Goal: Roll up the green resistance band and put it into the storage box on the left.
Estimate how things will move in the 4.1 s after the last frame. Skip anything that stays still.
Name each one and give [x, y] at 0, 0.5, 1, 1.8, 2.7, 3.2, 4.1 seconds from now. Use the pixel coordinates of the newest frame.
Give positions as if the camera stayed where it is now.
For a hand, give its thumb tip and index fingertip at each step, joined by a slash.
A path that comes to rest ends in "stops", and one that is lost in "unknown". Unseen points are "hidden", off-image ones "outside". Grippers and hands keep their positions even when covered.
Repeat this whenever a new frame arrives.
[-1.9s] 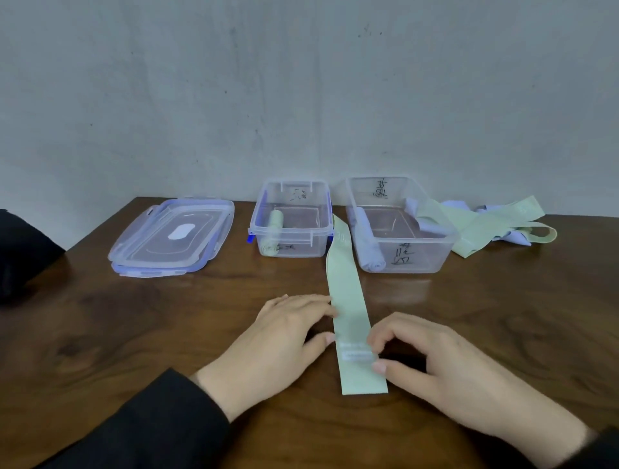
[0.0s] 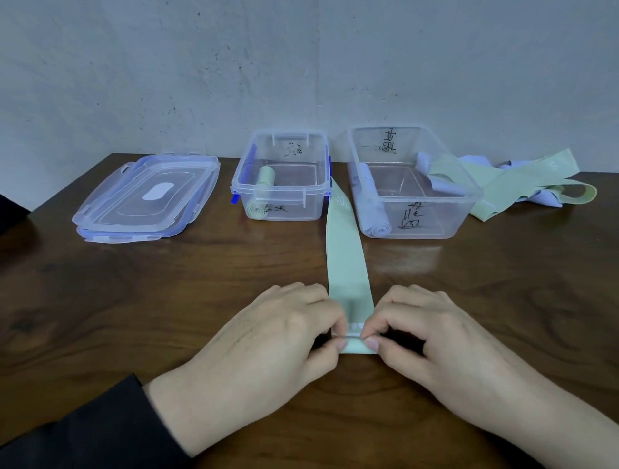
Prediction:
left hand: [349, 342]/[345, 349] [352, 350]/[346, 341] [349, 335]/[346, 328] [354, 347]/[346, 324] [347, 335]/[345, 324] [341, 327]/[342, 318] [344, 330]/[340, 298]
right hand: [367, 349]/[366, 356] [364, 348]/[358, 352] [367, 353]/[359, 339] [369, 343]/[361, 340] [367, 344]/[358, 332] [360, 343]/[356, 325] [349, 319]/[349, 313]

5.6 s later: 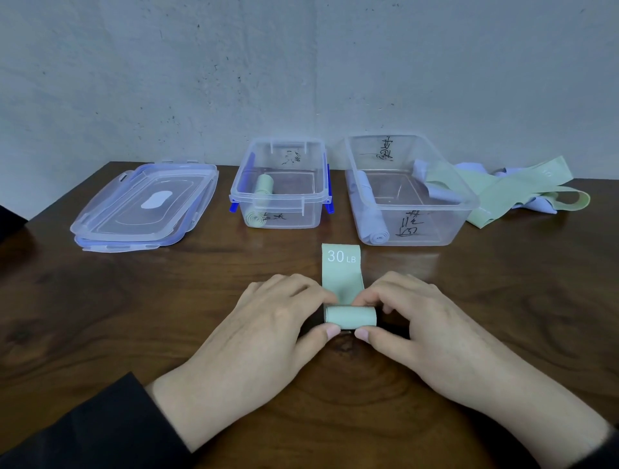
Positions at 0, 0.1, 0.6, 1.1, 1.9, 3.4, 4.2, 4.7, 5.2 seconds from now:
green resistance band: [347, 304] [347, 305] [348, 307] [349, 307] [349, 311] [349, 308] [347, 291] [327, 268] [277, 155]
left hand: [341, 326]/[344, 301] [340, 333]/[341, 304] [340, 331]/[342, 299] [342, 331]/[343, 299] [338, 322]/[343, 294] [337, 310]/[342, 285] [342, 289]/[351, 257] [319, 258]/[331, 232] [217, 171]/[232, 161]
right hand: [355, 332]/[353, 321] [356, 331]/[350, 319] [356, 332]/[351, 319] [355, 331]/[351, 317] [355, 339]/[357, 312] [359, 319]/[356, 308] [346, 304]/[343, 284] [333, 278]/[324, 259] [276, 157]/[281, 158]

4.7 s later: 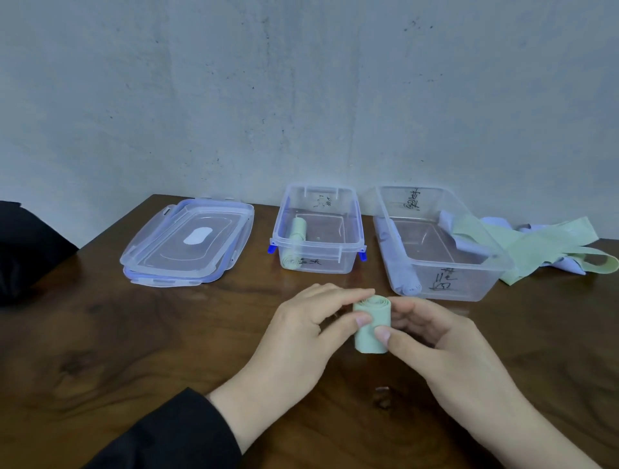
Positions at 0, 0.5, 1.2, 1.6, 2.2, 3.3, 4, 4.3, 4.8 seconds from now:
green resistance band: [372, 324] [324, 209] [308, 208] [302, 214] stops
green resistance band: [545, 247] [545, 247] [545, 247] [545, 247] [545, 247] [545, 247] [545, 247] [545, 247] [594, 296]
left hand: [364, 313]/[377, 288] [270, 222]/[282, 212] [280, 214]/[283, 202] [281, 216]/[284, 203] [280, 216]/[285, 203] [334, 233]/[330, 267] [483, 318]/[448, 344] [479, 317]/[449, 341] [491, 331]/[494, 305]
right hand: [378, 334]/[370, 315] [323, 211]/[326, 211] [312, 201]/[317, 198] [296, 213]/[306, 211] [291, 211]/[304, 211] [347, 233]/[359, 283] [514, 295]/[498, 279] [516, 282]/[513, 269] [546, 305]/[537, 294]

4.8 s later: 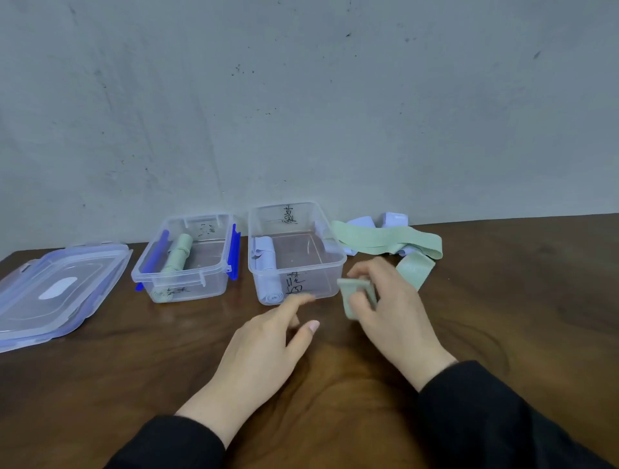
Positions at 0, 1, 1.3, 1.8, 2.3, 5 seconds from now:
green resistance band: [408, 273] [223, 335] [236, 330] [240, 361] [235, 365] [240, 367]
left hand: [316, 321]/[319, 297] [164, 208]/[177, 208] [213, 223]/[229, 207] [218, 373]/[231, 349] [206, 423]/[201, 428] [213, 443]/[212, 420]
right hand: [357, 289]/[350, 282] [198, 355]/[195, 350] [219, 366]/[229, 357] [238, 360]/[243, 318] outside/[216, 459] [224, 431]/[224, 413]

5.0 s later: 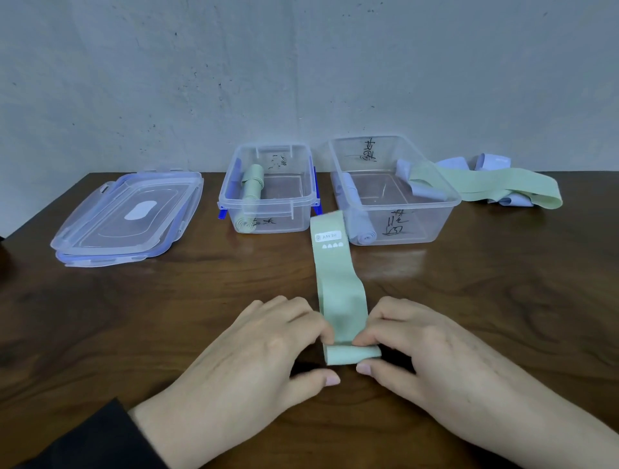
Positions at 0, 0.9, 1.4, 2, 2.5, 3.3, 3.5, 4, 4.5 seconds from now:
green resistance band: [341, 305] [340, 311] [340, 314] [341, 316] [341, 321] [340, 325] stops
left hand: [347, 377]/[336, 353] [341, 370]/[337, 346] [336, 362]/[335, 340] [333, 349]/[336, 330] [331, 349]/[336, 326] [329, 345]/[332, 326] [332, 356]/[333, 327] [331, 347]/[332, 324] [332, 341]/[336, 314]
right hand: [351, 366]/[342, 348] [351, 362]/[340, 345] [351, 353]/[338, 336] [346, 361]/[341, 330] [347, 355]/[351, 335] [348, 356]/[349, 330] [350, 349]/[340, 325] [349, 354]/[339, 324] [351, 344]/[341, 321]

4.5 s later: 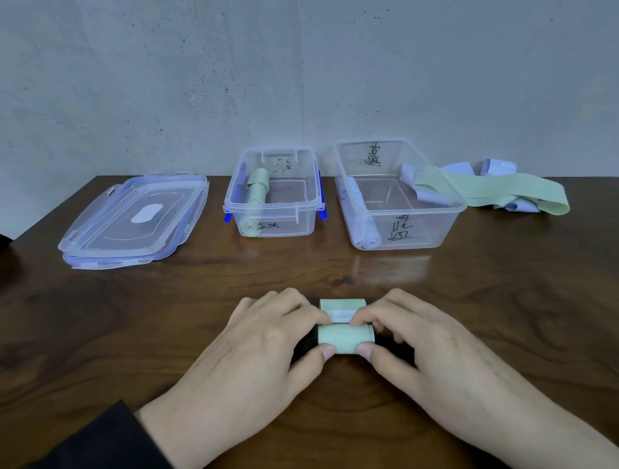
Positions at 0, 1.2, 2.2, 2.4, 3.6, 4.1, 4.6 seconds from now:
green resistance band: [345, 335] [346, 289] [351, 282] [344, 271] [278, 228] [283, 225] [283, 225]
left hand: [337, 347]/[341, 320] [340, 302]/[339, 257] [347, 272]/[354, 271] [337, 258]/[345, 267] [255, 202]/[225, 200] [250, 197]/[227, 195] [273, 195]/[259, 230]
right hand: [357, 350]/[347, 327] [339, 309]/[337, 273] [359, 284]/[342, 270] [351, 273]/[335, 269] [274, 217]/[273, 213] [266, 207]/[277, 212] [308, 226]/[335, 269]

